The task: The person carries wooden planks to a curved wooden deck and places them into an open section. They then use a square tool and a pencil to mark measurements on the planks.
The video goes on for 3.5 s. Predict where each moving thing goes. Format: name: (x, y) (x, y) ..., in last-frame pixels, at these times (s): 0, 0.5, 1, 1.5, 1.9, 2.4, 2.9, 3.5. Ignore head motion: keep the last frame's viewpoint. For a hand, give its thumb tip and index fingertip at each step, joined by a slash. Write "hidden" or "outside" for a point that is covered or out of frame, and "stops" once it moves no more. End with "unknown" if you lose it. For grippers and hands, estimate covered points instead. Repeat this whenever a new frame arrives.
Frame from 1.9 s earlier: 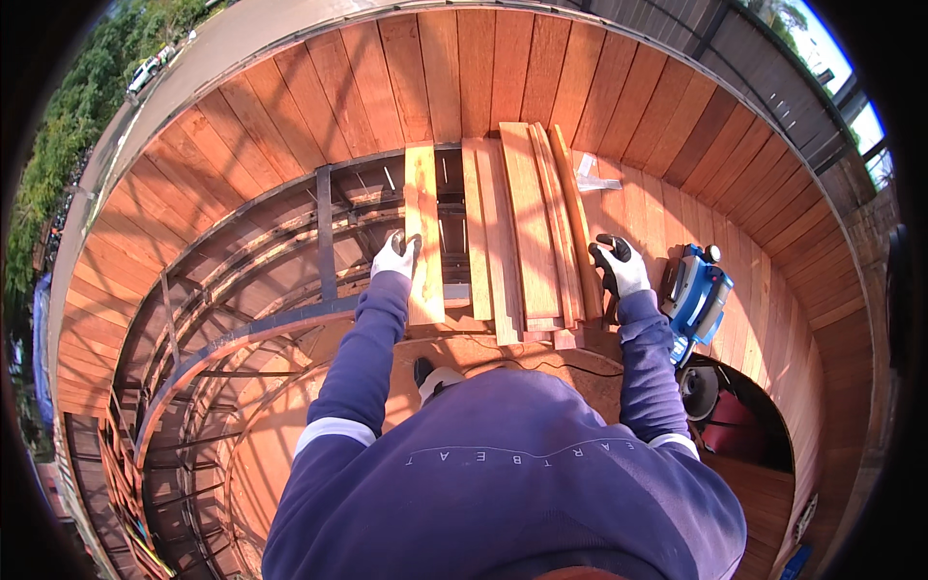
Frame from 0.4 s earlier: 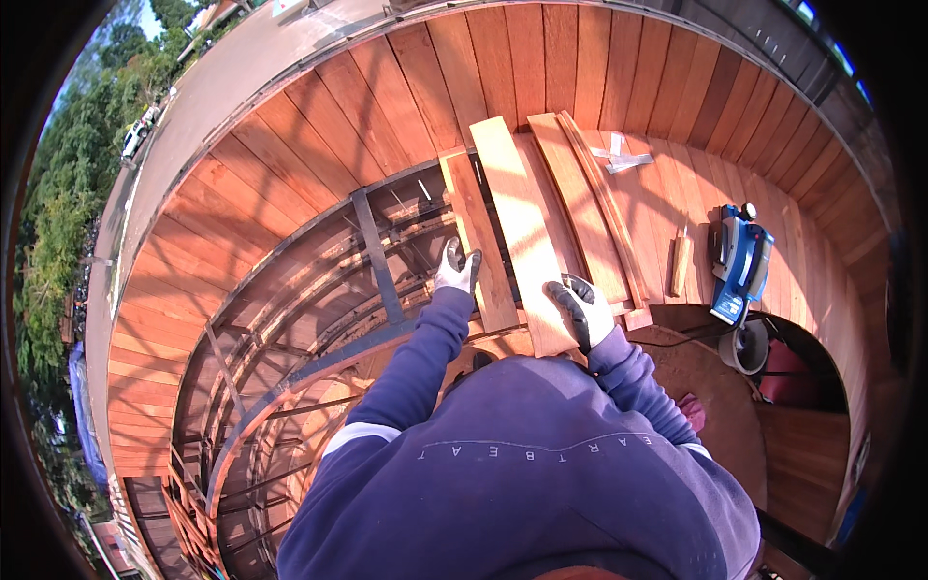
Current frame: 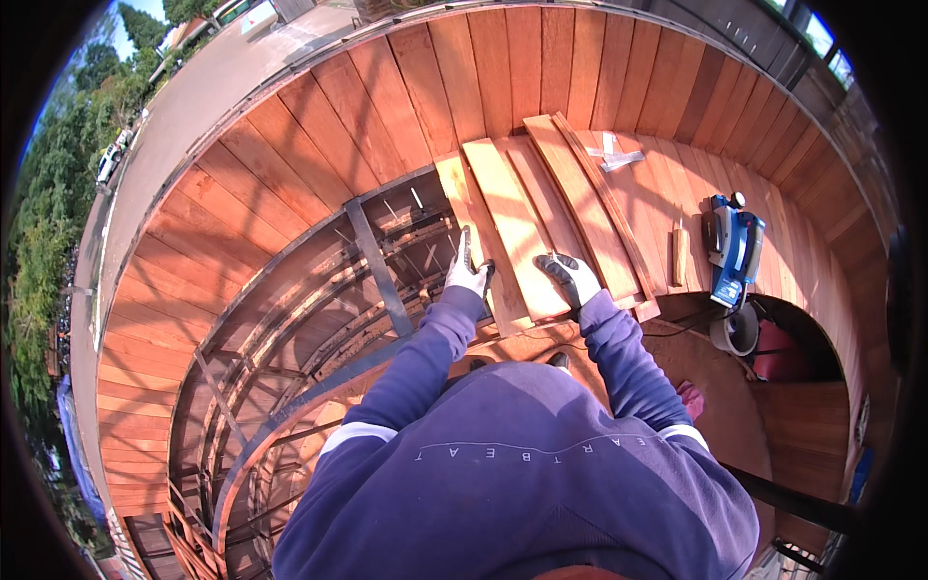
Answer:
light wooden plank: (481, 244) (473, 240) (467, 240) (485, 239) (504, 242) (499, 243) (503, 246) (531, 263)
left hand: (493, 261)/(467, 223) (495, 266)/(487, 223) (498, 266)/(490, 224) (491, 267)/(491, 226) (485, 266)/(486, 226) (484, 267)/(485, 226) (486, 265)/(486, 225) (469, 259)/(478, 220)
right hand: (541, 267)/(536, 264) (546, 274)/(537, 262) (562, 317)/(562, 297) (565, 334)/(569, 314) (545, 329)/(535, 333) (543, 317)/(534, 339) (546, 318)/(532, 335) (537, 327)/(529, 330)

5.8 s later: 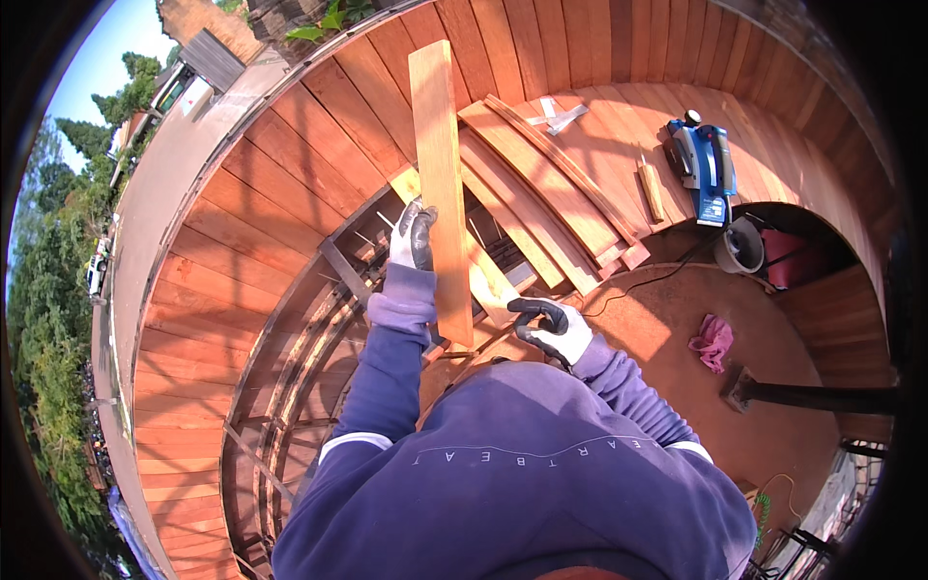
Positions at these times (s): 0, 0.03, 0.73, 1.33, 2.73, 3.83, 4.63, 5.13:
light wooden plank: (444, 188) (446, 189) (469, 248) (477, 224) stops
left hand: (433, 214)/(438, 202) (433, 222)/(441, 208) (454, 224)/(448, 196) (477, 229)/(442, 210) stops
right hand: (523, 331)/(516, 308) (544, 316)/(531, 295) (565, 320)/(560, 320) (542, 289)/(541, 296) (547, 310)/(534, 309) (537, 302)/(531, 306) (532, 306)/(528, 310) (527, 306)/(527, 312)

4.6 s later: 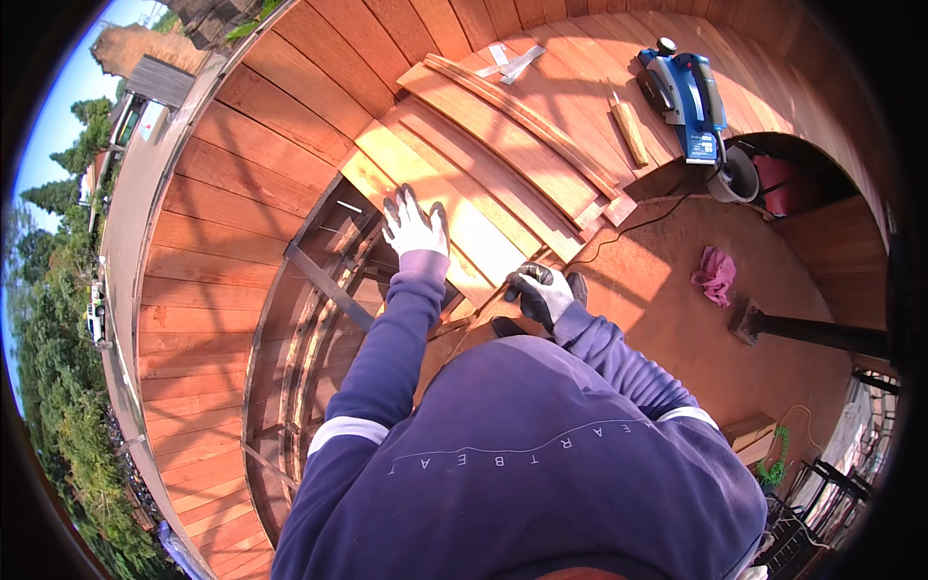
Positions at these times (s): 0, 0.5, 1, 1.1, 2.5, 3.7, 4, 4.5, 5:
left hand: (438, 208)/(404, 187) (437, 208)/(403, 188) (428, 217)/(402, 193) (427, 219)/(402, 195) (426, 217)/(401, 193) (456, 228)/(406, 186) stops
right hand: (514, 277)/(510, 281) (507, 279)/(509, 283) (506, 280)/(508, 290) (508, 280)/(508, 291) (509, 280)/(504, 287) (542, 294)/(530, 286) (541, 294)/(529, 286) (525, 292)/(522, 284) (517, 286)/(514, 282)

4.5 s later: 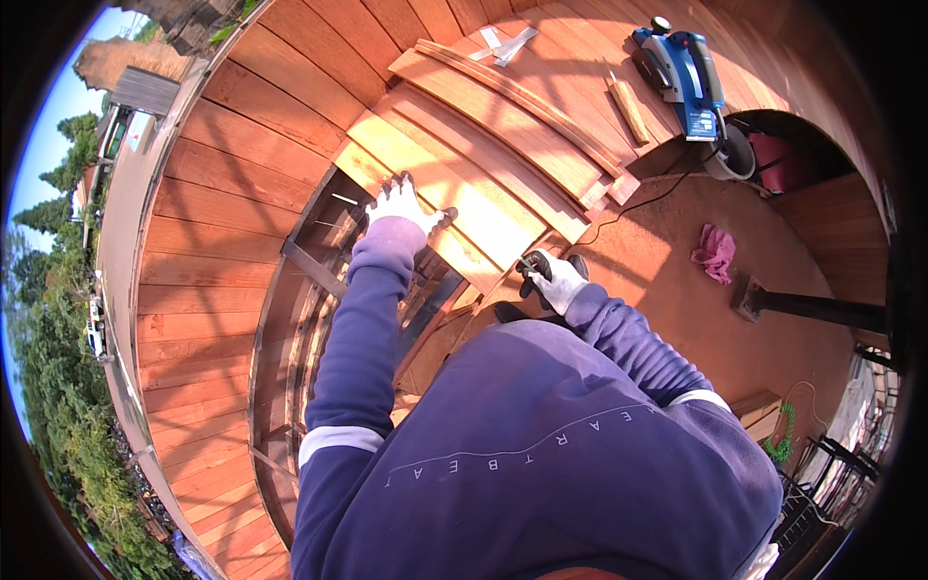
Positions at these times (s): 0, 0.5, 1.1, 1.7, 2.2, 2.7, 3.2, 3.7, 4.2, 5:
right hand: (530, 276)/(527, 269) (521, 270)/(518, 266) (525, 275)/(516, 264) (525, 277)/(514, 269) (521, 270)/(516, 263) (525, 270)/(516, 268) (533, 273)/(522, 270) (520, 243)/(517, 253) stops

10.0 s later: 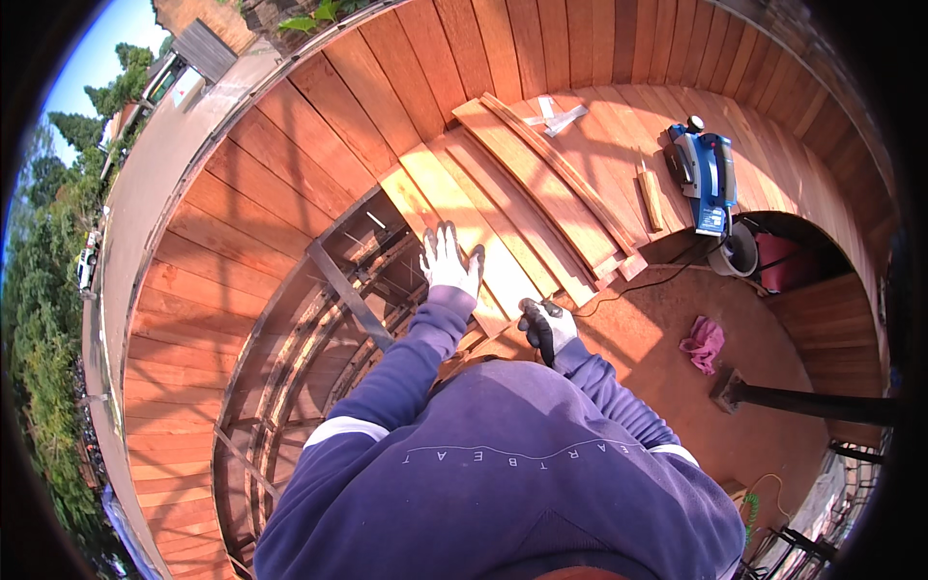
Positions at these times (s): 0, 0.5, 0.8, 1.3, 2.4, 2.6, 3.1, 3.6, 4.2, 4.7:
light wooden plank: (468, 229) (470, 231) (472, 233) (470, 232) (471, 233) (470, 234) (467, 235) (465, 234) (464, 231) (433, 247)
right hand: (528, 304)/(522, 310) (527, 303)/(521, 310) (526, 307)/(519, 313) (527, 307)/(519, 312) (525, 309)/(520, 312) (530, 318)/(524, 319) (549, 345)/(539, 343) (576, 333)/(559, 323) (617, 260)/(594, 252) (643, 245)/(622, 236)

